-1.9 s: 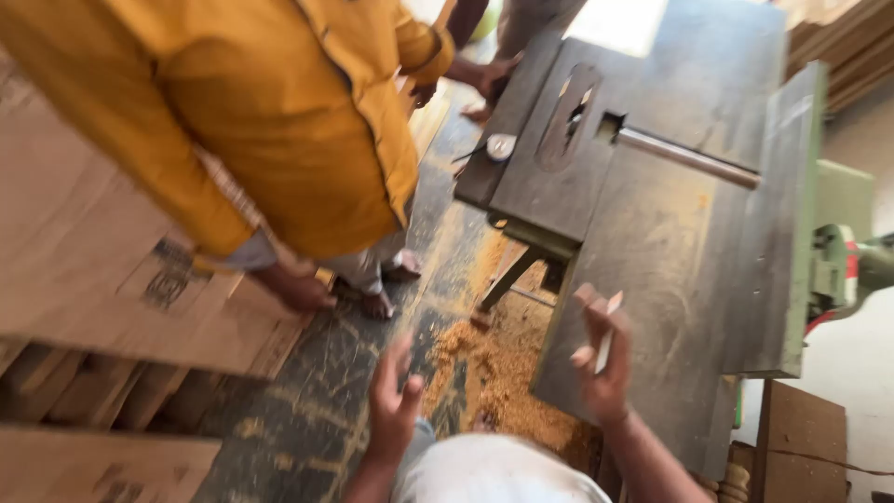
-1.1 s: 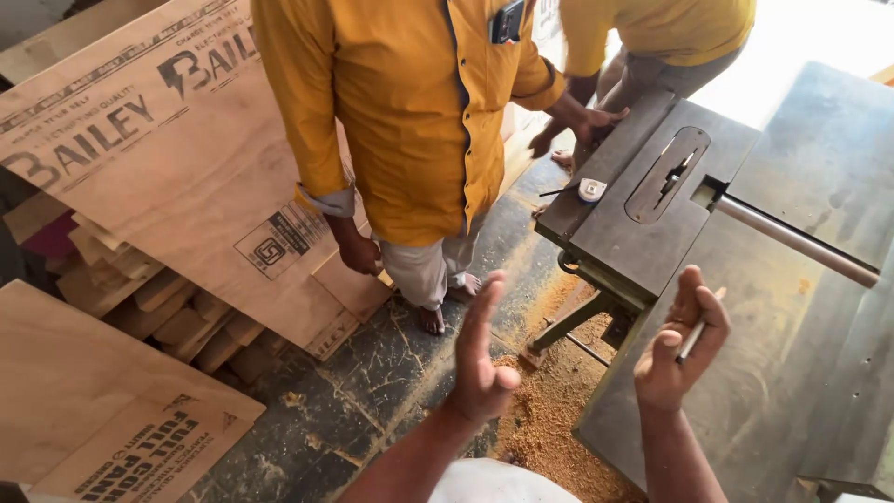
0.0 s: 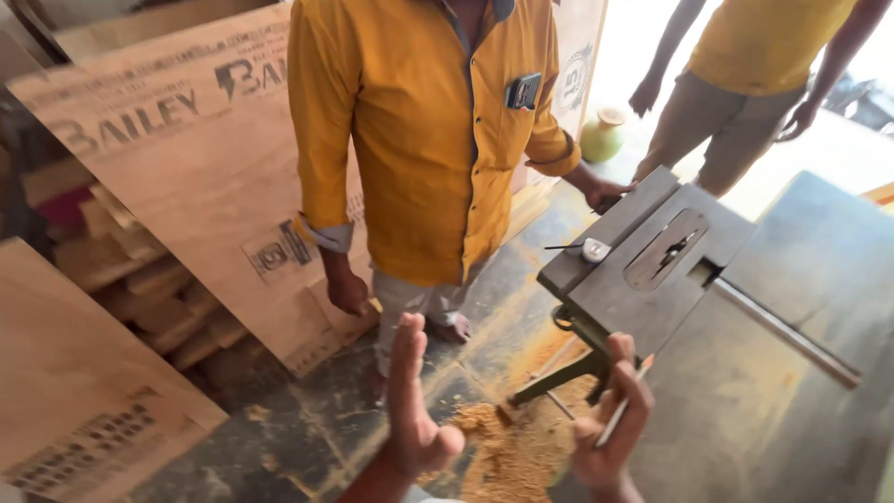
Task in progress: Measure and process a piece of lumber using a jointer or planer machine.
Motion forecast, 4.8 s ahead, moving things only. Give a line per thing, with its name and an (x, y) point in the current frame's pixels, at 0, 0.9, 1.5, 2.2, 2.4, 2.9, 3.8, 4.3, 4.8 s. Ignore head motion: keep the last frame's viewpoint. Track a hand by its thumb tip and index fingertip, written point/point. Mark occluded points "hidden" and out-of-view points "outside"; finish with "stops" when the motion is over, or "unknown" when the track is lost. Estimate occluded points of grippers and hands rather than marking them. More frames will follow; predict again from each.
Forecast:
thin pencil: (623, 402) (582, 351) (568, 334) (593, 357) (548, 285) (665, 435) (531, 276) (565, 273) (569, 261)
left hand: (445, 438)/(413, 329) (377, 471)/(356, 467) (431, 336)/(422, 328) (503, 333)/(506, 300) (467, 272)/(524, 268) (504, 392)/(511, 356) (537, 291)/(541, 307) (554, 288)/(555, 291) (564, 278)/(556, 282)
right hand: (585, 423)/(625, 367) (546, 436)/(600, 400) (542, 344)/(576, 334) (584, 355)/(596, 347) (545, 332)/(540, 298) (612, 420)/(608, 400) (525, 326)/(530, 322) (537, 344)/(538, 347) (543, 321)/(592, 330)

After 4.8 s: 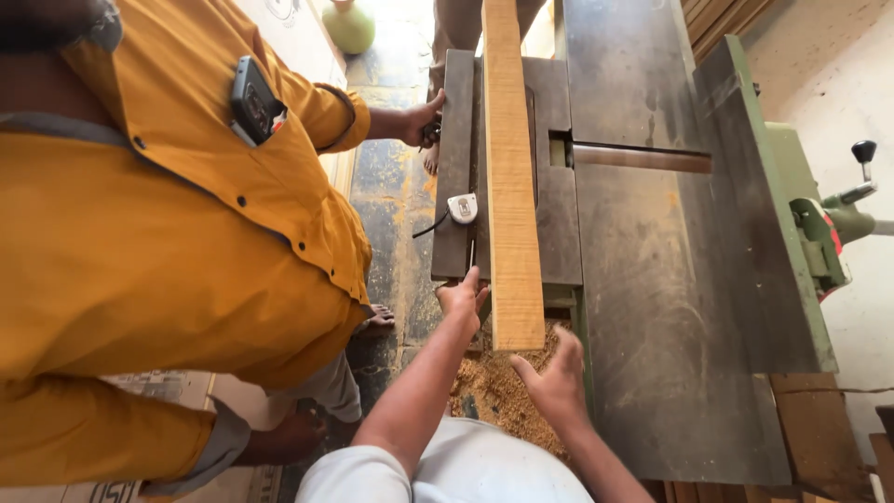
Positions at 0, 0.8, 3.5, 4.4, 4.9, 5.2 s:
long light wooden plank: (511, 168) (567, 277) (836, 442) (815, 317) (805, 266) (781, 239)
thin pencil: (472, 258) (466, 280) stops
left hand: (477, 270)/(472, 276) (532, 406)/(476, 380) (759, 421)/(740, 343) (743, 331)/(721, 254) (734, 310)/(715, 237) (731, 298)/(711, 227)
right hand: (512, 360)/(560, 325) (578, 406)/(545, 386) unknown

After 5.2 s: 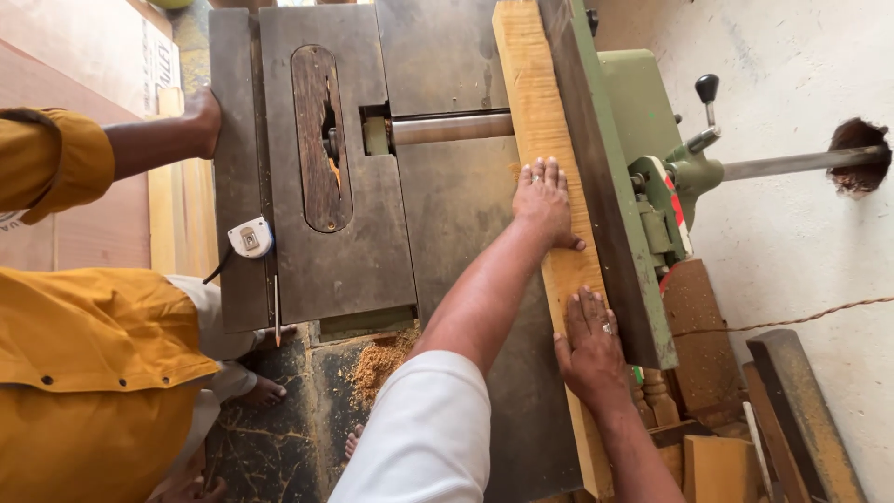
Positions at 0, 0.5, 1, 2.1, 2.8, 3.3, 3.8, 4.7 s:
long light wooden plank: (555, 224) (541, 154) (524, 84) outside outside (322, 86) (301, 258) (311, 279)
left hand: (583, 251)/(559, 167) (563, 187)/(544, 125) (305, 227)/(270, 202) (196, 94)/(212, 129) (218, 107)/(244, 134) (251, 253)/(210, 237) (340, 432)/(364, 415) (355, 447)/(360, 430)
right hand: (559, 335)/(576, 294) (542, 256)/(557, 216) (523, 167)/(539, 130) (485, 19)/outside outside (299, 170)/(322, 130) (337, 376)/(346, 336) outside/(383, 454)

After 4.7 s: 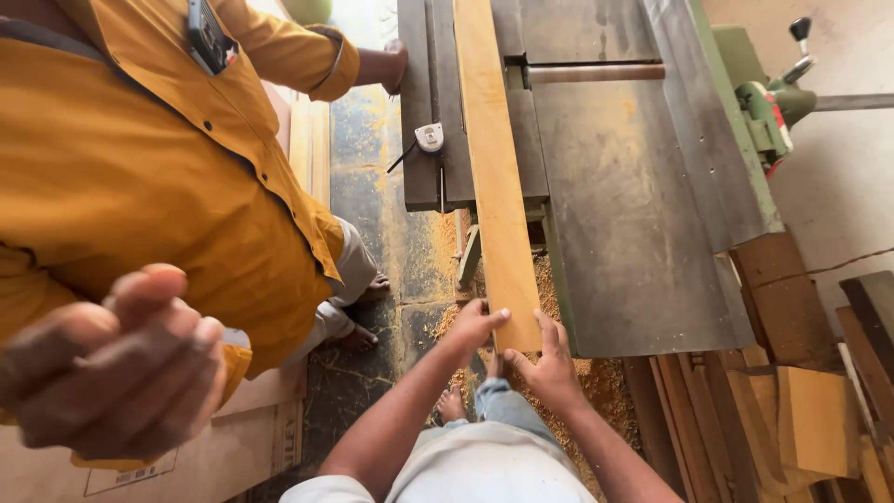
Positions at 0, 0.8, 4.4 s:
long light wooden plank: (493, 161) (587, 366) (702, 282)
left hand: (507, 311)/(502, 309) (591, 332)/(575, 321) (765, 324)/(734, 236)
right hand: (508, 348)/(540, 306) outside (736, 471)/(736, 475)

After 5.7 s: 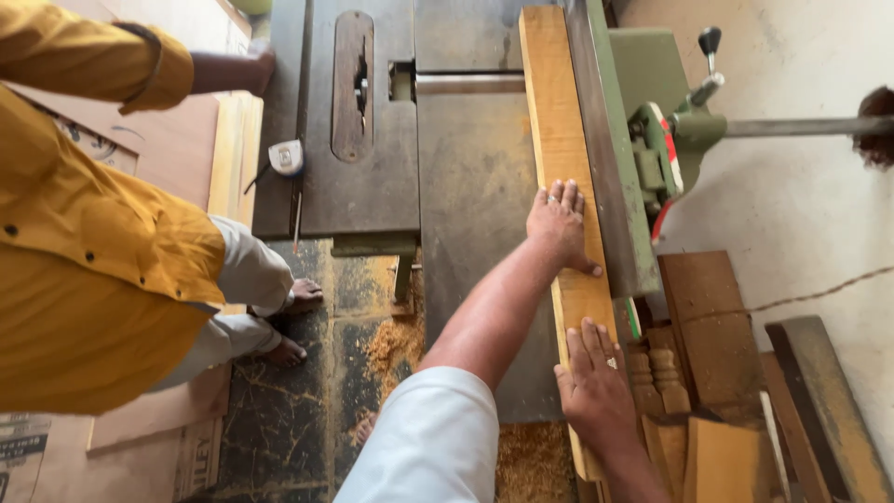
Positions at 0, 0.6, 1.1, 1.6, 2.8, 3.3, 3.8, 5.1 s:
long light wooden plank: (570, 231) (555, 178) (545, 125) (532, 78) outside outside outside (361, 143)
left hand: (598, 280)/(577, 190) (587, 229)/(567, 145) (579, 180)/(559, 109) (398, 165)/(392, 138) (315, 163)/(284, 133) (315, 169)/(285, 138) (321, 177)/(290, 151) (355, 308)/(365, 307)
right hand: (561, 370)/(575, 329) (552, 290)/(578, 249) (546, 238)/(570, 201) (538, 171)/(560, 139) (522, 37)/(541, 9) (514, 12)/outside outside (418, 285)/(428, 270)

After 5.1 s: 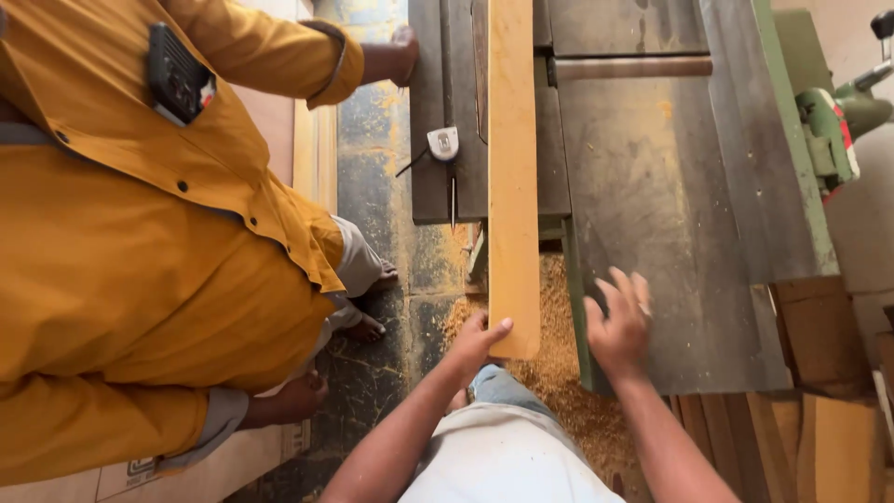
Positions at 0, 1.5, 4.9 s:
long light wooden plank: (513, 154) (507, 172) (748, 326)
left hand: (508, 321)/(504, 318) (465, 326)/(491, 338) (767, 334)/(750, 247)
right hand: (587, 302)/(594, 287) (690, 372)/(725, 364) unknown

